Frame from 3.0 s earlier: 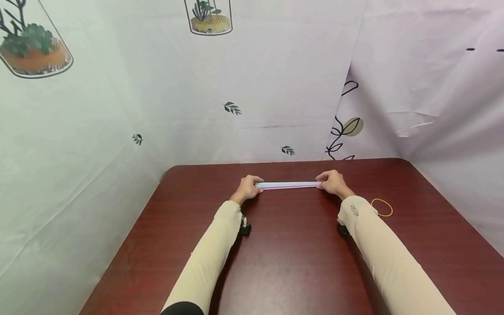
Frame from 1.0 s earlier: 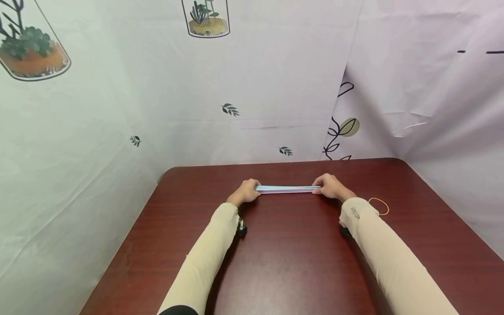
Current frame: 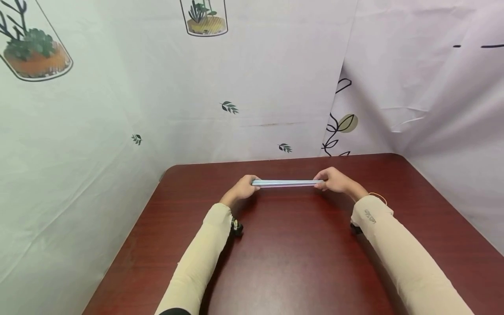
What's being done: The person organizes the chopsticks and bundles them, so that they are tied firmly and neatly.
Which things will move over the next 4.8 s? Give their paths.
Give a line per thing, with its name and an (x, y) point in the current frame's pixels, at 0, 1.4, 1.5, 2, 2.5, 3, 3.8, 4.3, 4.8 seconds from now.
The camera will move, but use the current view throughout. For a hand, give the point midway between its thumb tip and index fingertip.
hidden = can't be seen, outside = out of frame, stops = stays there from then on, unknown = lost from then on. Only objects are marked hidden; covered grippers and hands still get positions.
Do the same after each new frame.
bunch of pastel chopsticks: (288, 183) (293, 179) (293, 179) (292, 177) (292, 175) (288, 172) (284, 172) stops
left hand: (256, 186) (262, 182) (262, 181) (262, 180) (261, 177) (263, 173) (266, 172) stops
right hand: (313, 186) (313, 180) (312, 180) (312, 178) (312, 175) (311, 173) (306, 171) stops

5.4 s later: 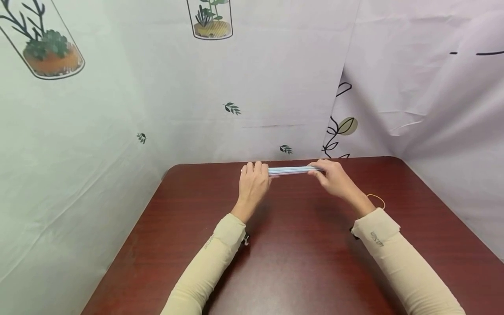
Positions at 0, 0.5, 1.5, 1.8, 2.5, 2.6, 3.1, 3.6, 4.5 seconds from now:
left hand: (265, 172) (267, 171) (267, 167) (265, 168) (275, 169) (273, 167) (270, 169) (270, 169) (275, 167)
right hand: (306, 172) (303, 167) (302, 166) (302, 166) (303, 168) (303, 167) (312, 160) (333, 141) (329, 141)

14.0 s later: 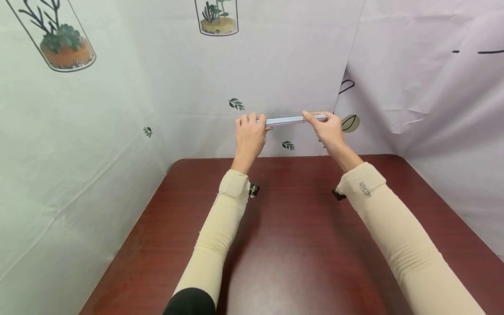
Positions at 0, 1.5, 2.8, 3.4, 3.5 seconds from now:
right hand: (305, 114) (306, 119) (298, 126) stops

